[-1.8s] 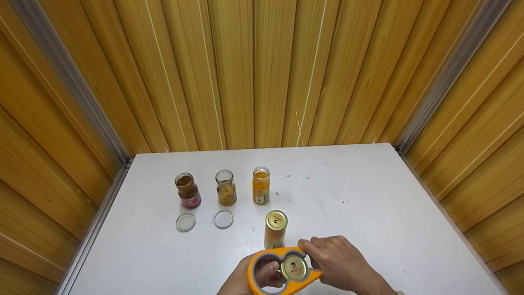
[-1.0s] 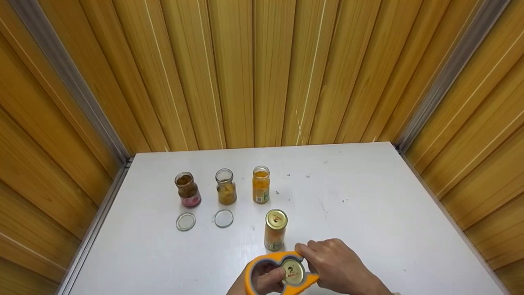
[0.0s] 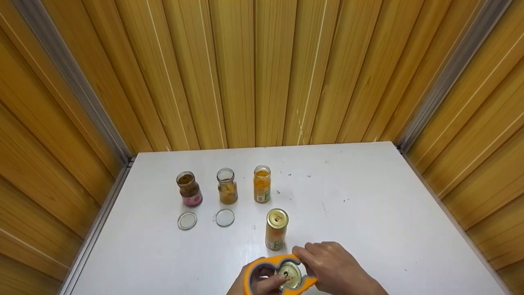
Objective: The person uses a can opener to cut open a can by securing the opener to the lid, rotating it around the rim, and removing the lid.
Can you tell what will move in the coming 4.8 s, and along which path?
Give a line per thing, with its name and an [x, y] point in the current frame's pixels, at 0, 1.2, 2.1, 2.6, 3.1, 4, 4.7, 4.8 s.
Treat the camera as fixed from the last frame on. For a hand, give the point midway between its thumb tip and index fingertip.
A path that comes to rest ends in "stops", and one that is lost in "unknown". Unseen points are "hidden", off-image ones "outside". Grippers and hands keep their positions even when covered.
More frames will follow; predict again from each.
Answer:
orange and gray jar opener: [281, 276] [285, 273] [286, 274] [286, 274] [288, 273] [288, 273] [292, 272] [294, 272]
gold metal jar lid: [288, 275] [232, 239] [239, 211] [251, 213] [258, 212] stops
left hand: [287, 273] [233, 238] [240, 216] [253, 218] [261, 220] [260, 224] stops

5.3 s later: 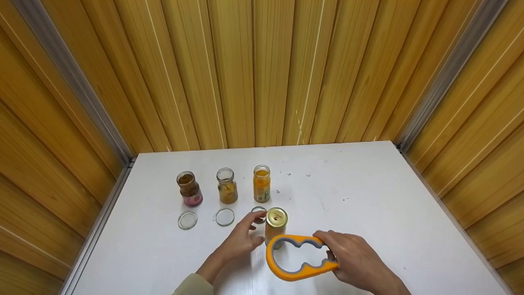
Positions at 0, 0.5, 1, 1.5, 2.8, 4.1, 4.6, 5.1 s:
orange and gray jar opener: [302, 256] [314, 236] [329, 223] [338, 217] [316, 238] [310, 247] [307, 248] [304, 247]
tall glass jar of orange fruit: [275, 230] [274, 232] [276, 232] [284, 236] [312, 258] [313, 264] stops
gold metal jar lid: [277, 216] [276, 217] [278, 217] [287, 222] [317, 243] [318, 248] stops
left hand: [269, 227] [283, 229] [284, 226] [294, 231] [322, 257] [328, 256] stops
right hand: [325, 251] [338, 239] [354, 229] [364, 226] [340, 240] [339, 252] [336, 254] [335, 257]

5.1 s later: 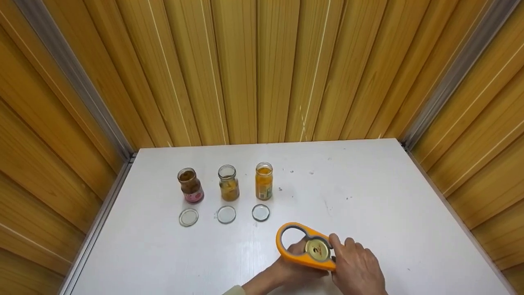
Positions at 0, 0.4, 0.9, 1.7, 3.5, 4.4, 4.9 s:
orange and gray jar opener: [307, 247] [303, 244] [302, 244] [302, 245] [311, 245] [344, 240] [346, 244]
tall glass jar of orange fruit: [313, 265] [309, 264] [308, 263] [307, 264] [307, 261] [306, 224] [308, 203]
gold metal jar lid: [318, 250] [314, 250] [312, 250] [312, 250] [318, 238] [351, 239] [352, 242]
left hand: [333, 259] [326, 265] [323, 266] [322, 268] [318, 269] [313, 227] [310, 207]
right hand: [338, 257] [334, 263] [334, 267] [335, 265] [327, 226] [360, 232] [362, 235]

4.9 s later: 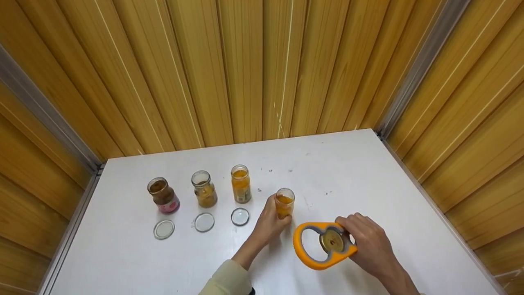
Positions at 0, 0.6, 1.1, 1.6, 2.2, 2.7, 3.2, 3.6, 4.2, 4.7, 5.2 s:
orange and gray jar opener: [325, 243] [325, 242] [328, 243] [324, 240] [318, 238] [313, 239] [304, 245] [297, 250] [292, 256] [288, 258] [287, 260]
tall glass jar of orange fruit: [284, 206] [284, 180] [283, 178] [281, 182] stops
gold metal jar lid: [332, 241] [333, 239] [335, 240] [332, 238] [326, 236] [320, 236] [311, 243] [304, 248] [299, 253] [296, 255] [295, 257]
left hand: [289, 207] [290, 184] [288, 182] [284, 184] [285, 204] [309, 235] [309, 243] [306, 246] [303, 251] [300, 255] [300, 258]
right hand: [341, 233] [342, 232] [343, 232] [342, 230] [335, 230] [332, 231] [323, 236] [315, 241] [310, 247] stops

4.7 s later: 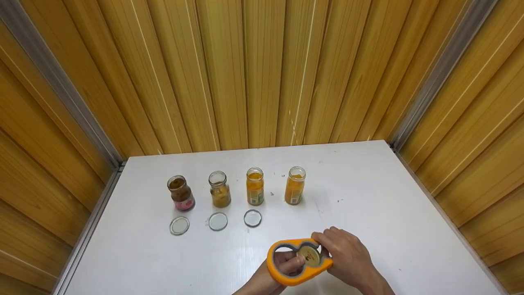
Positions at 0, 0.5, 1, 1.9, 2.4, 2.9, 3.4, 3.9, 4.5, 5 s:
orange and gray jar opener: [300, 260] [299, 261] [298, 261] [304, 257] [313, 250] [324, 247] [337, 240] [341, 237] stops
gold metal jar lid: [308, 256] [307, 258] [303, 262] [280, 257] [271, 243] [271, 228] [277, 220] [291, 215] [294, 215] [296, 215]
left hand: [312, 256] [312, 259] [308, 264] [286, 259] [275, 243] [275, 228] [284, 223] [297, 219] stops
right hand: [322, 250] [320, 252] [320, 251] [322, 253] [328, 252] [341, 251] [355, 247] [360, 246] stops

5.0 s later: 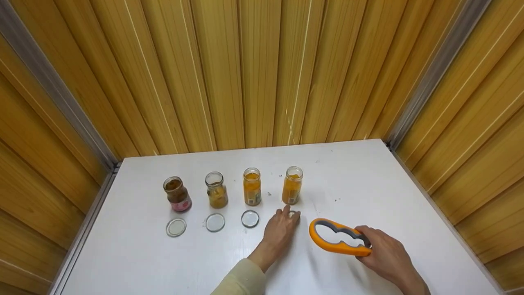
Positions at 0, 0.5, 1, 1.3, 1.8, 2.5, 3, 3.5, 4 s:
orange and gray jar opener: [341, 238] [340, 239] [340, 239] [340, 239] [342, 236] [347, 229] [353, 224] [361, 216] [367, 209]
left hand: [296, 222] [298, 225] [295, 219] [295, 218] [296, 225] [263, 225] [232, 231] [194, 230] [155, 231]
right hand: [360, 246] [359, 247] [359, 247] [359, 247] [361, 244] [361, 241] [366, 238] [375, 232] [380, 230]

